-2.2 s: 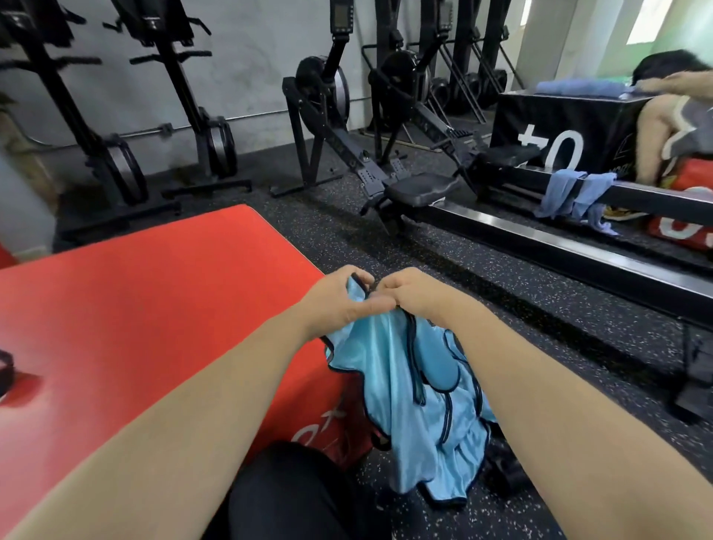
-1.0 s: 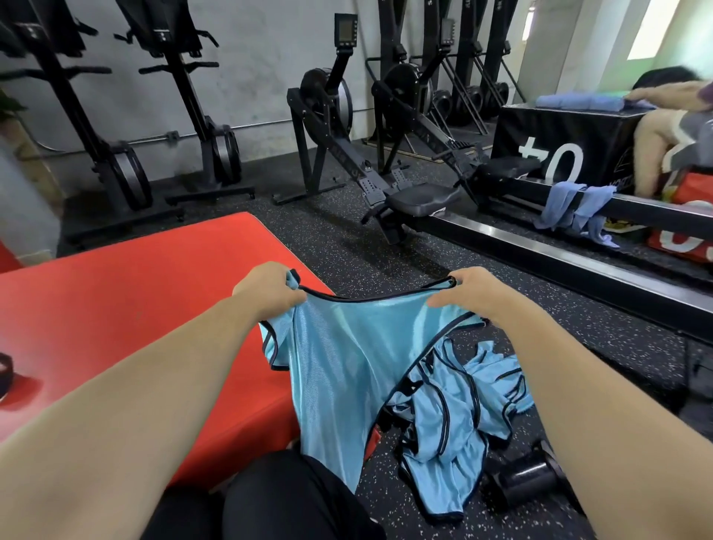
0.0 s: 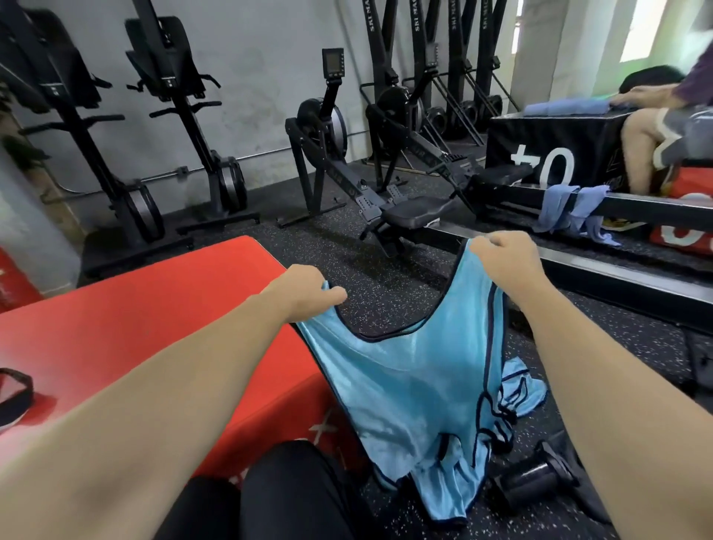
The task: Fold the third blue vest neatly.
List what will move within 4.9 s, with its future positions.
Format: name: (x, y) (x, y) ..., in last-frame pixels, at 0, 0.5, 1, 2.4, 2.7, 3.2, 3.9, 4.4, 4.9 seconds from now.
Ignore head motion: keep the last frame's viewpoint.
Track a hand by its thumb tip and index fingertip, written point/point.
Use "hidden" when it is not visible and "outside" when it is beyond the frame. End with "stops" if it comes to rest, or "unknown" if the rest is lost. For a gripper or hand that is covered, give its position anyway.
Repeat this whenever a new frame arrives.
light blue vest with black trim: (421, 390) (423, 375) (399, 270) (231, 304) (226, 311) (208, 329) (191, 332) (199, 334) (204, 339)
left hand: (337, 294)/(310, 291) (356, 251)/(367, 262) (330, 172)/(326, 183) (128, 318)/(124, 322) (116, 331)/(109, 337) (95, 346)/(104, 330) (121, 391)/(143, 362) (149, 398)/(154, 365) (134, 415)/(146, 377)
right hand: (478, 244)/(499, 252) (486, 235)/(490, 248) (460, 165)/(463, 177) (159, 353)/(168, 356) (161, 404)/(152, 394) (83, 478)/(90, 446) (202, 374)/(210, 369) (177, 405)/(189, 391) (330, 335)/(320, 325)

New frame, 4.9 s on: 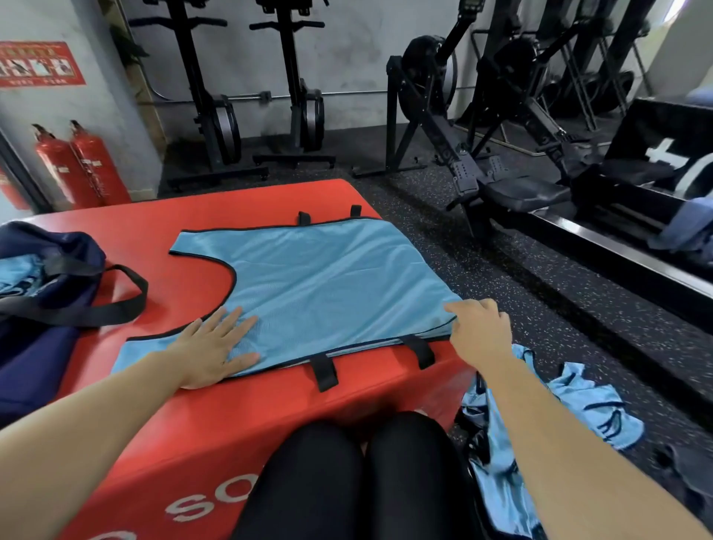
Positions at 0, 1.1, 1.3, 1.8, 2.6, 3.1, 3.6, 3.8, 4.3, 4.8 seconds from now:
left hand: (257, 356)/(256, 312) (270, 356)/(258, 311) (303, 344)/(283, 302) (337, 349)/(338, 349) (320, 371)/(319, 359) (369, 353)/(329, 351) (387, 338)/(380, 319) (374, 339)/(367, 331) (324, 359)/(314, 370) (306, 316)/(291, 285)
right hand: (460, 321)/(446, 305) (498, 313)/(491, 304) (484, 314)/(482, 301) (458, 331)/(451, 327) (419, 342)/(440, 347) (438, 326)/(455, 324) (432, 328)/(453, 324) (431, 330)/(450, 328) (428, 360)/(447, 358) (417, 310)/(429, 299)

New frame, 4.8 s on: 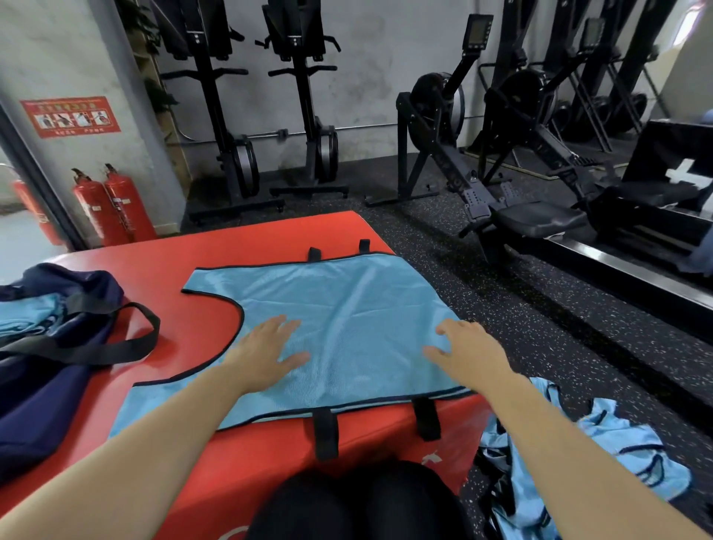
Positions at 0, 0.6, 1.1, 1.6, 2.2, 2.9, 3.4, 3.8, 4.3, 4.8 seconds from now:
light blue vest with black trim: (329, 332) (296, 343) (300, 348) (308, 347) (306, 346) (307, 343) (306, 341) (303, 340) (306, 341) (315, 340)
left hand: (310, 353)/(297, 320) (266, 390)/(243, 342) (278, 355)/(265, 321) (280, 323)/(267, 295) (271, 300)/(248, 278) (249, 285)/(242, 280) (267, 278)/(255, 282) (261, 278)/(256, 283) (237, 277)/(212, 286) (220, 259)/(198, 268)
right hand: (424, 347)/(437, 335) (347, 361)/(367, 320) (379, 375)/(396, 331) (358, 312)/(371, 282) (356, 273)/(368, 254) (354, 265)/(351, 262) (347, 269)/(352, 260) (359, 260)/(361, 256) (376, 254)/(370, 250) (393, 244)/(394, 241)

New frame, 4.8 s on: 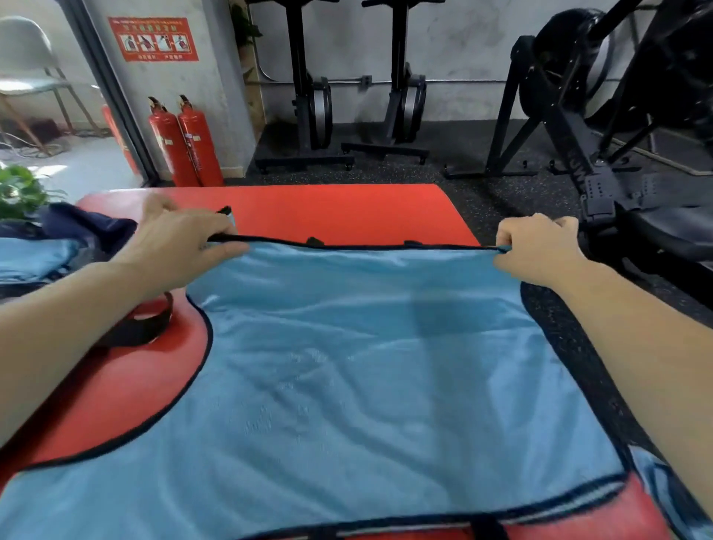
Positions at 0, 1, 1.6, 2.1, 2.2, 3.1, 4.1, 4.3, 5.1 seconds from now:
light blue vest with black trim: (362, 379) (361, 450) (362, 463) (365, 468) (367, 472) (335, 457) (365, 445) (362, 457) (366, 470)
left hand: (251, 240)/(223, 247) outside outside outside outside (508, 501)/(477, 423) (342, 454)/(339, 411) (324, 485)/(330, 474) (143, 498)/(160, 451)
right hand: (501, 254)/(507, 252) (614, 470)/(585, 460) (649, 485)/(613, 460) (651, 502)/(620, 492) (626, 481)/(593, 463) (553, 512)/(525, 475) (464, 453)/(486, 396) (422, 447)/(447, 388) (257, 495)/(278, 427)

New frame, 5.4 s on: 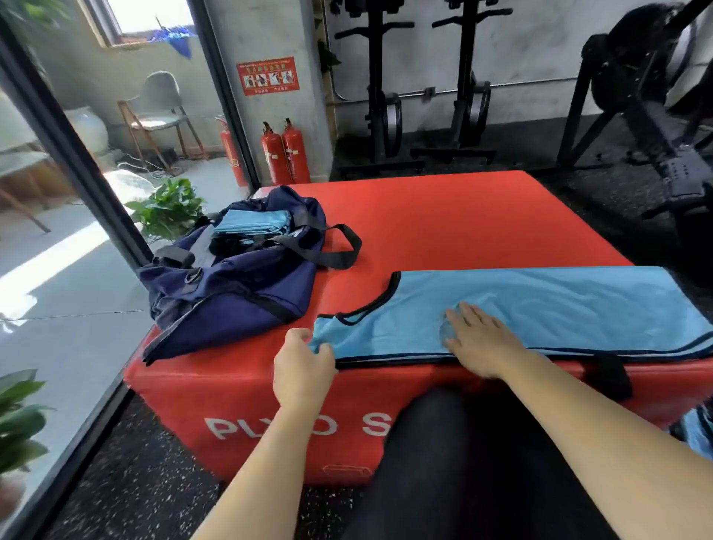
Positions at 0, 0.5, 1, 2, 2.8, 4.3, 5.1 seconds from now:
light blue vest with black trim: (507, 315) (505, 315) (505, 317) (478, 304) (511, 305) (554, 302) (562, 306)
left hand: (321, 343)/(309, 330) (354, 332)/(349, 306) (332, 329)/(323, 316) (325, 277)/(326, 280) (423, 300)/(401, 287) (520, 314)/(481, 288) (539, 320)/(502, 285)
right hand: (447, 335)/(448, 305) (373, 348)/(385, 311) (401, 305)/(416, 273) (436, 297)/(450, 267) (411, 325)/(421, 298) (665, 308)/(675, 323) (689, 311)/(702, 325)

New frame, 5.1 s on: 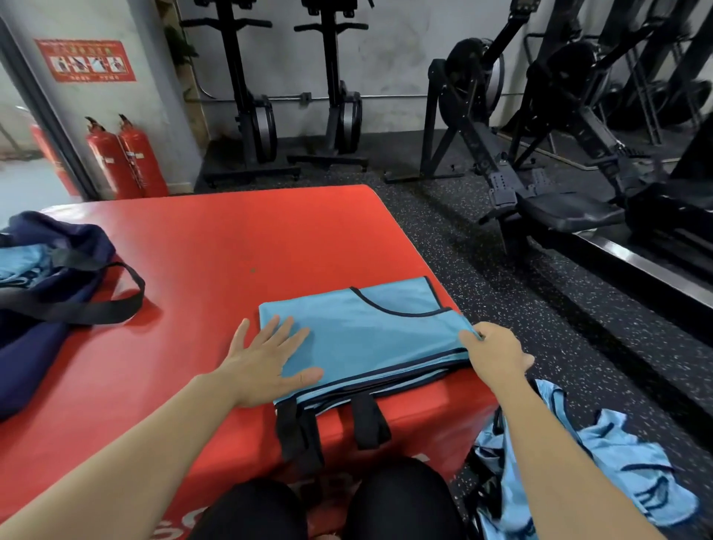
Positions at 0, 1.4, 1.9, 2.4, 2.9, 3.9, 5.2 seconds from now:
light blue vest with black trim: (362, 343) (363, 346) (368, 349) (366, 349) (373, 357) (334, 348) (290, 344)
left hand: (321, 373)/(307, 324) (349, 361)/(329, 327) (370, 391)/(348, 328) (381, 360)/(356, 295) (410, 288)/(415, 271) (328, 274)/(333, 273) (259, 305)/(275, 309)
right hand: (472, 332)/(480, 347) (396, 355)/(425, 307) (385, 372)/(403, 323) (386, 316)/(393, 290) (448, 337)/(477, 338) (401, 324)/(428, 332) (254, 375)/(281, 397)

